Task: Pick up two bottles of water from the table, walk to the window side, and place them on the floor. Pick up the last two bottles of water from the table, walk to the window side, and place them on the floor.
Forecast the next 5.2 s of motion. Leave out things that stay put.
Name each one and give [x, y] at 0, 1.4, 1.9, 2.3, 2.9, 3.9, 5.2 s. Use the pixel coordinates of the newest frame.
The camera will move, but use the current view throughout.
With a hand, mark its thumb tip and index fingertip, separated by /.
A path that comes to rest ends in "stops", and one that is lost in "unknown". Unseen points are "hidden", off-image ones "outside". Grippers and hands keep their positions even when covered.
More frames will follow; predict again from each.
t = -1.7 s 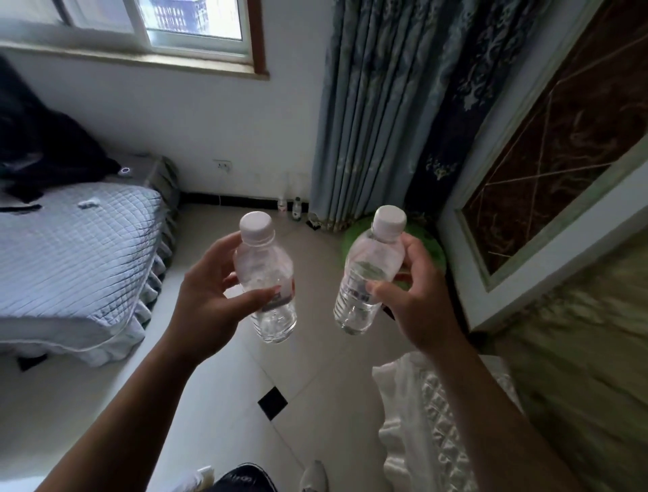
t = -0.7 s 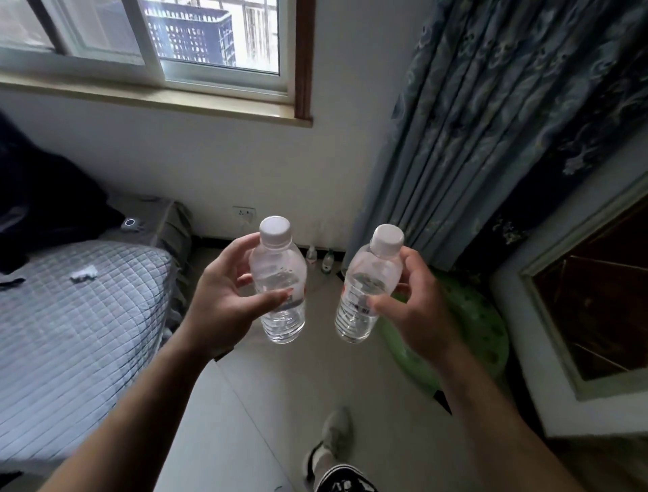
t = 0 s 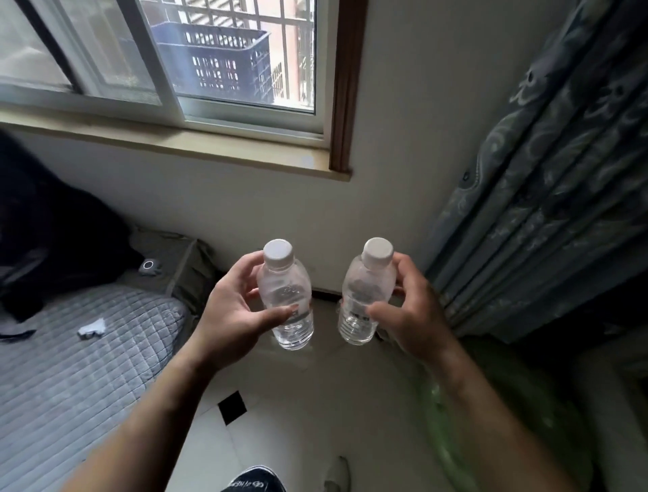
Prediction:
clear water bottle with white cap: [286, 295] [292, 217] [300, 273] [305, 294] stops
clear water bottle with white cap: [366, 291] [320, 228] [322, 276] [323, 297] [321, 307] [322, 307] [320, 301]
left hand: [296, 310]/[282, 255] [292, 226]/[295, 203] [299, 279]/[303, 265] [304, 301]/[307, 286] [304, 308]/[309, 296] [308, 309]/[308, 291] [300, 206]/[300, 198]
right hand: [369, 310]/[371, 263] [318, 235]/[322, 215] [315, 281]/[322, 267] [316, 302]/[322, 290] [317, 310]/[321, 299] [318, 308]/[325, 296] [338, 219]/[345, 209]

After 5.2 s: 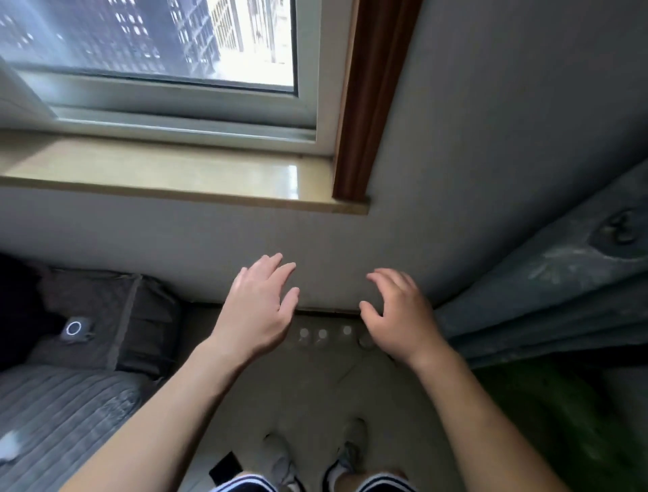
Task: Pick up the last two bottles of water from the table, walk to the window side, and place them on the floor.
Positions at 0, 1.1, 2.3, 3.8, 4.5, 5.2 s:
left hand: [293, 287]/[291, 263] [337, 267]/[323, 218] [385, 443]/[399, 340] unknown
right hand: [364, 303]/[370, 277] [460, 269]/[440, 226] outside/[642, 483] unknown

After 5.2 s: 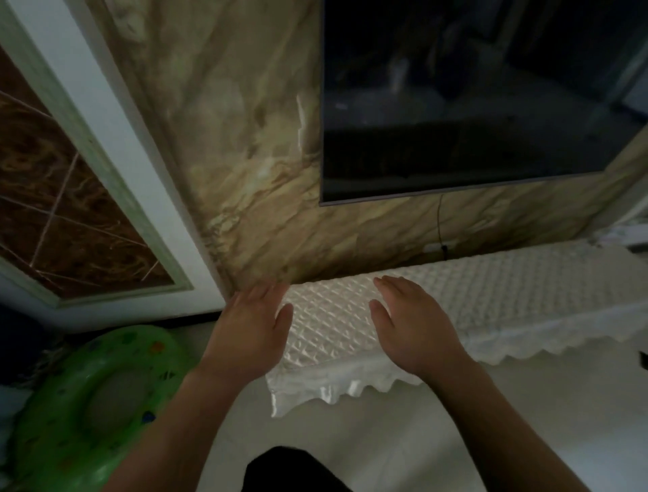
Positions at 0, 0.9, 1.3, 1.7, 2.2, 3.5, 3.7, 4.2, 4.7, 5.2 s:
left hand: [288, 303]/[288, 288] [495, 233]/[478, 220] [563, 213]/[540, 202] outside/[644, 193] outside outside outside outside outside/[625, 199] [621, 238]/[593, 225]
right hand: [373, 300]/[376, 276] [552, 241]/[540, 231] [610, 217]/[593, 209] outside outside outside outside outside outside/[645, 198] [631, 232]/[613, 217]

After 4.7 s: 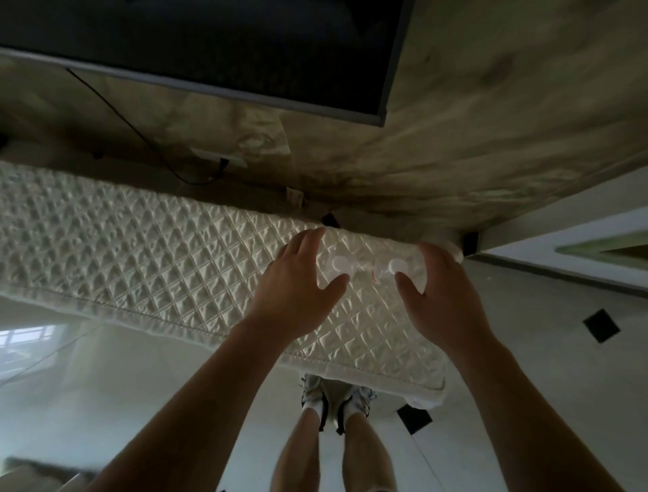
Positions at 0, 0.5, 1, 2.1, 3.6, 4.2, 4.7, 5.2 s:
clear water bottle with red label: [341, 267] [341, 267] [340, 268] [321, 258] hidden hidden hidden hidden
clear water bottle with red label: [393, 270] [393, 270] [391, 271] [422, 269] hidden hidden hidden hidden
left hand: [347, 275]/[322, 222] [346, 289]/[334, 237] [347, 287]/[341, 246] [335, 291]/[318, 229] unknown
right hand: [398, 272]/[418, 239] [385, 286]/[404, 239] [382, 287]/[389, 248] [400, 298]/[424, 247] unknown

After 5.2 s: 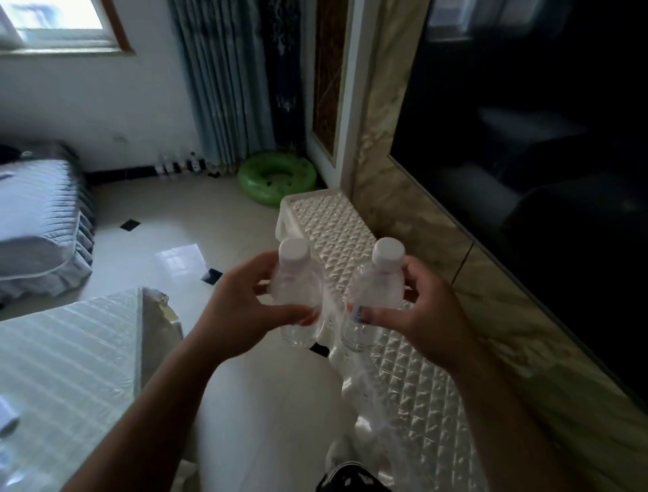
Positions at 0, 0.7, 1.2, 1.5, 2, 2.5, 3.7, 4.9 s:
clear water bottle with red label: [297, 292] [264, 163] [218, 127] [190, 104] [183, 73] [174, 50] [127, 28] [81, 23]
clear water bottle with red label: [374, 295] [314, 164] [263, 128] [229, 105] [215, 82] [203, 55] [152, 33] [105, 28]
left hand: [314, 314]/[298, 259] [279, 176]/[262, 150] [231, 137]/[219, 120] [202, 114]/[192, 96] [192, 81]/[183, 69] [184, 56]/[172, 46] [135, 32]/[125, 27] [87, 26]/[81, 23]
right hand: [356, 316]/[375, 265] [305, 180]/[312, 152] [255, 140]/[263, 120] [224, 116]/[232, 99] [212, 92]/[216, 79] [201, 64]/[203, 52] [152, 41]/[152, 32] [105, 34]/[105, 27]

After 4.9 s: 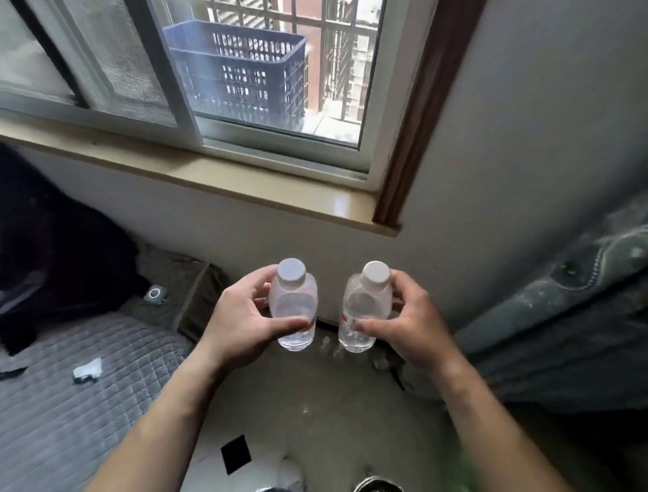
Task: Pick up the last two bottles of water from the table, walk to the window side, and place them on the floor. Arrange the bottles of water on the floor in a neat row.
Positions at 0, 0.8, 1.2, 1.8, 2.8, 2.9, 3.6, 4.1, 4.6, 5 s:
clear water bottle with red label: [294, 305] [303, 251] [293, 285] [292, 324] [294, 339] stops
clear water bottle with red label: [366, 307] [339, 262] [319, 291] [309, 331] [305, 343] stops
left hand: [309, 324]/[296, 271] [309, 268]/[305, 237] [299, 298]/[297, 277] [294, 334]/[294, 319] [294, 347]/[295, 333] [294, 346]/[294, 333] [297, 343]/[295, 322] [320, 327]/[319, 309] [369, 341]/[371, 321] [379, 350]/[382, 334]
right hand: [355, 327]/[367, 279] [333, 275]/[339, 249] [310, 299]/[320, 283] [303, 338]/[310, 323] [299, 345]/[303, 338] [299, 345]/[304, 338] [299, 341]/[308, 325] [325, 330]/[331, 309] [373, 341]/[379, 322] [384, 355]/[386, 335]

